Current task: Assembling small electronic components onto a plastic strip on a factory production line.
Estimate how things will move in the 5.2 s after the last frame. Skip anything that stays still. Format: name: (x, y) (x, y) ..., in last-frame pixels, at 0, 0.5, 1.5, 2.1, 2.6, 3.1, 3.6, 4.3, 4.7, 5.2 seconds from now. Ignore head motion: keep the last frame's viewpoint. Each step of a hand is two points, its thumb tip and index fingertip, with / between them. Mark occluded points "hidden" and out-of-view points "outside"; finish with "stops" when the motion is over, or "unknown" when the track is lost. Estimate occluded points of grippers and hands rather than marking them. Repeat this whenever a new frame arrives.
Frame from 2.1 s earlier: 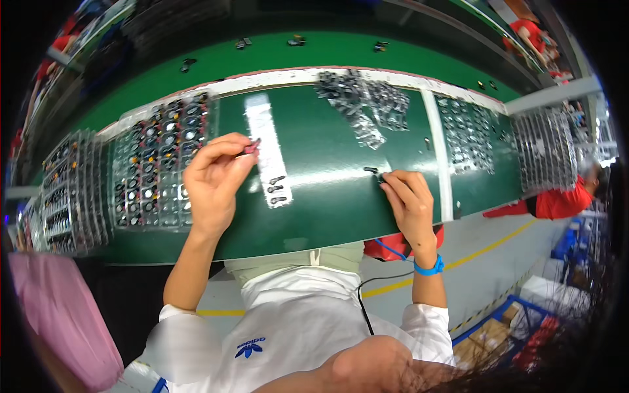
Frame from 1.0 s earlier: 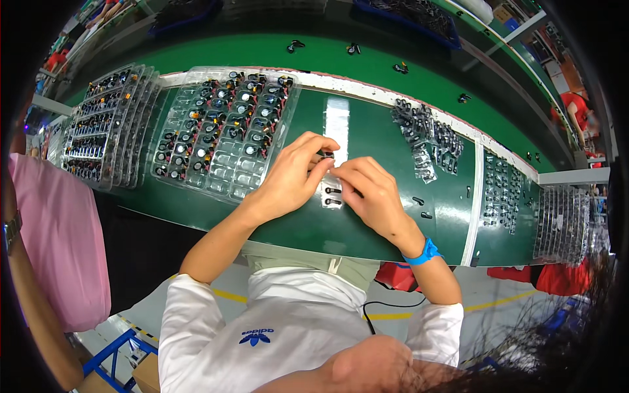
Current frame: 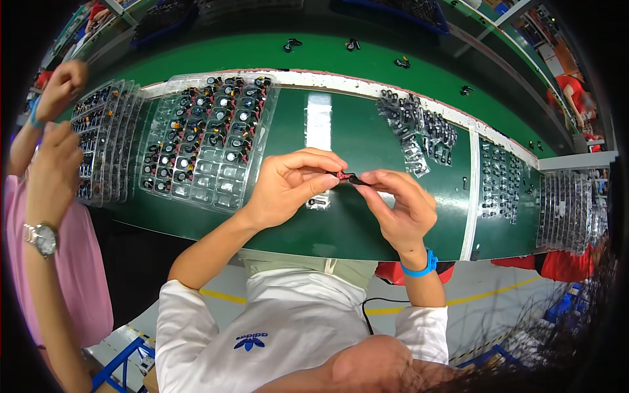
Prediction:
black earbud body with wiring: (339, 176) (343, 183) (354, 193) (353, 190) (350, 192) (350, 186) (349, 194) (358, 199) (363, 198) (370, 211)
small black earbud cover: (356, 180) (350, 180) (350, 187) (349, 189) (345, 189) (345, 184) (340, 191) (342, 196) (342, 196) (322, 196)
left hand: (328, 183)/(339, 169) (331, 191)/(341, 177) (330, 196)/(338, 184) (331, 196)/(340, 183) (331, 198)/(340, 186) (334, 197)/(341, 178) (334, 201)/(339, 185) (332, 204)/(338, 187) (334, 204)/(336, 189) (311, 195)/(313, 184)
right hand: (362, 188)/(372, 173) (359, 187)/(362, 177) (361, 192)/(360, 186) (361, 197)/(362, 187) (359, 201)/(354, 191) (359, 206)/(353, 190) (350, 202)/(351, 192) (345, 204)/(353, 189) (344, 205)/(352, 187) (329, 209)/(334, 200)

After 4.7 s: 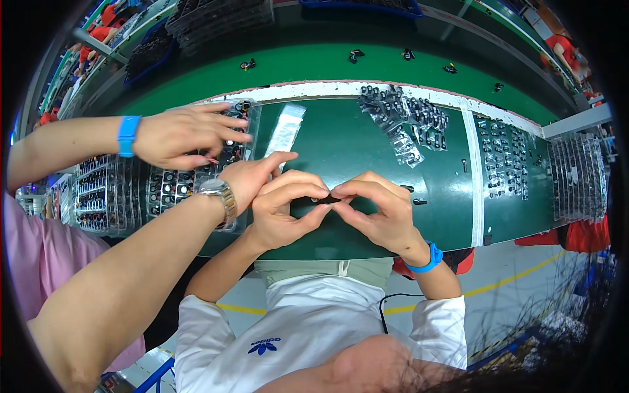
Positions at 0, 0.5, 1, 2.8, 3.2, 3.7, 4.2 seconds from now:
black earbud body with wiring: (325, 199) (387, 224) (382, 214) (424, 78) stops
small black earbud cover: (330, 199) (312, 202) (311, 195) hidden hidden hidden hidden
clear plastic strip of black covers: hidden hidden hidden (427, 120) (438, 115) (477, 110) (433, 106)
left hand: (325, 208)/(323, 193) (303, 203)/(302, 192) (306, 195)/(304, 183) (407, 153)/(412, 123) (398, 136)/(390, 109) (387, 158)/(380, 119) (307, 213)/(296, 185)
right hand: (334, 207)/(336, 189) (320, 214)/(323, 204) (322, 205)/(324, 196) (433, 139)/(443, 137) (460, 124)/(464, 120) (504, 99)/(503, 86) (417, 114)/(416, 71)

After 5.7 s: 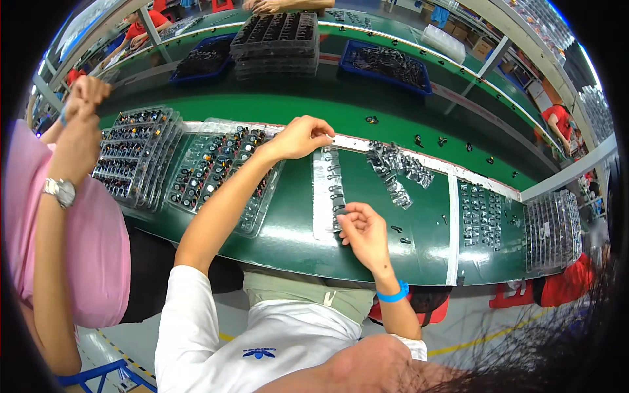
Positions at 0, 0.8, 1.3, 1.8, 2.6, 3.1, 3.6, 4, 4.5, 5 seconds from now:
small black earbud cover: hidden hidden hidden hidden hidden hidden hidden (347, 177) (353, 177) (343, 194)
left hand: (330, 140)/(332, 137) (322, 155)/(321, 151) (319, 177)/(326, 156) (340, 193)/(342, 165) (340, 210)/(335, 180) (340, 214)/(333, 184) (279, 167)/(285, 158) (268, 166)/(271, 159) (333, 186)/(336, 172) (335, 201)/(337, 185)
right hand: (339, 218)/(343, 211) (322, 227)/(324, 221) (319, 247)/(320, 227) (324, 259)/(328, 236) (338, 162)/(334, 153) (335, 166)/(333, 160) (352, 159)/(346, 149) (355, 183)/(353, 176) (358, 186)/(358, 176) (350, 203)/(349, 192)

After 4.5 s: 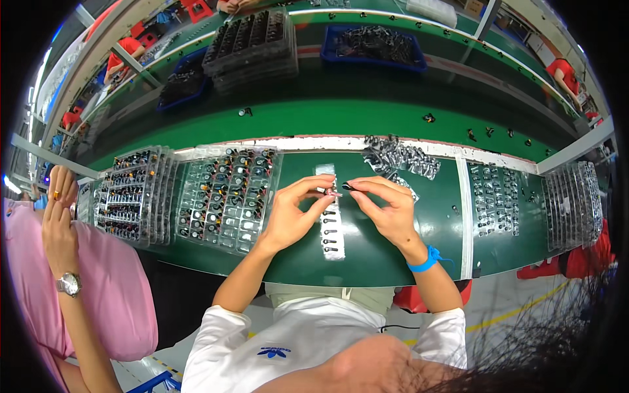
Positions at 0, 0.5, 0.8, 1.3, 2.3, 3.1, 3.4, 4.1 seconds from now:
black earbud body with wiring: (329, 192) (325, 195) (320, 198) (325, 199) hidden (380, 129) stops
small black earbud cover: (348, 187) (340, 207) (336, 211) (336, 211) hidden hidden hidden hidden
left hand: (328, 198)/(330, 183) (333, 214)/(332, 197) (331, 219)/(331, 203) (332, 223)/(331, 202) (321, 182)/(319, 171) (327, 228)/(324, 210) (285, 183)/(285, 170) (270, 157)/(269, 151)
right hand: (354, 195)/(352, 185) (348, 214)/(345, 204) (344, 216)/(341, 206) (346, 216)/(341, 208) (344, 198)/(342, 189) (330, 181)/(325, 175) (341, 172)/(336, 165) (354, 197)/(351, 188)

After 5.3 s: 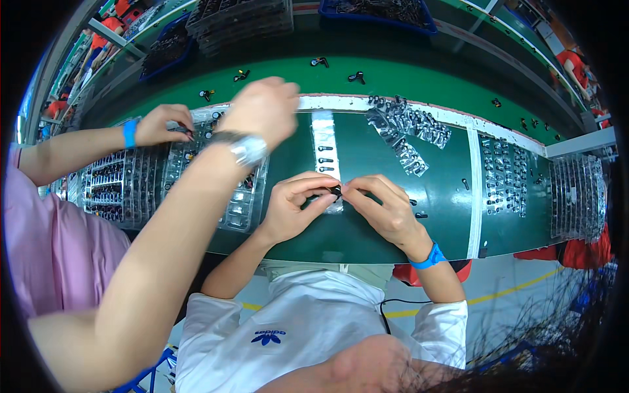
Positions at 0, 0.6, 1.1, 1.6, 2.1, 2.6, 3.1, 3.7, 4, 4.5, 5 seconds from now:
black earbud body with wiring: (333, 191) (333, 190) (340, 194) (334, 90) (408, 88) stops
black earbud body with wiring: hidden hidden hidden hidden hidden (317, 187) (336, 207) (335, 204) (335, 206) (332, 207) (343, 208)
small black earbud cover: hidden hidden hidden hidden hidden hidden (361, 171) (344, 207) (339, 207) (336, 206) (346, 208)
left hand: (330, 198)/(337, 183) (330, 199)/(333, 187) (330, 195)/(333, 189) (299, 168)/(303, 154) (259, 123)/(263, 116) (315, 193)/(319, 181) (329, 211)/(336, 200) (328, 212)/(332, 192) (328, 215)/(332, 197) (331, 215)/(338, 198) (335, 209)/(340, 201)
right hand: (352, 201)/(347, 192) (345, 201)/(344, 191) (341, 199)/(343, 191) (336, 93)/(344, 95) (326, 148)/(323, 141) (325, 151)/(322, 143) (363, 178)/(363, 166) (351, 212)/(352, 202) (347, 215)/(347, 207) stops

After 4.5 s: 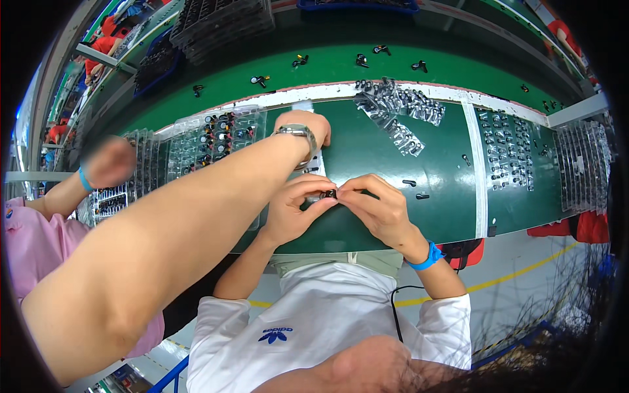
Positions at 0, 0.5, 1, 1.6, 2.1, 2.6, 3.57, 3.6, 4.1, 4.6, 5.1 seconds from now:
black earbud body with wiring: (327, 195) (340, 192) (351, 133) (361, 74) stops
small black earbud cover: hidden hidden hidden hidden hidden (335, 136) (345, 218) (345, 219) (340, 218) (341, 211) (341, 217)
left hand: (330, 203)/(334, 186) (333, 198)/(337, 188) (313, 177)/(311, 154) (316, 189)/(314, 182) (299, 186)/(301, 173) (271, 164)/(272, 163) (337, 224)/(337, 211) (337, 224)/(338, 210) (336, 223)/(337, 210) stops
right hand: (345, 202)/(344, 195) (343, 199)/(345, 190) (331, 110)/(331, 103) (316, 161)/(315, 157) (318, 153)/(315, 149) (341, 137)/(337, 132) (351, 223)/(349, 216) (352, 223)/(349, 215) (352, 224)/(348, 215) (351, 224)/(346, 214) (344, 222)/(344, 212)

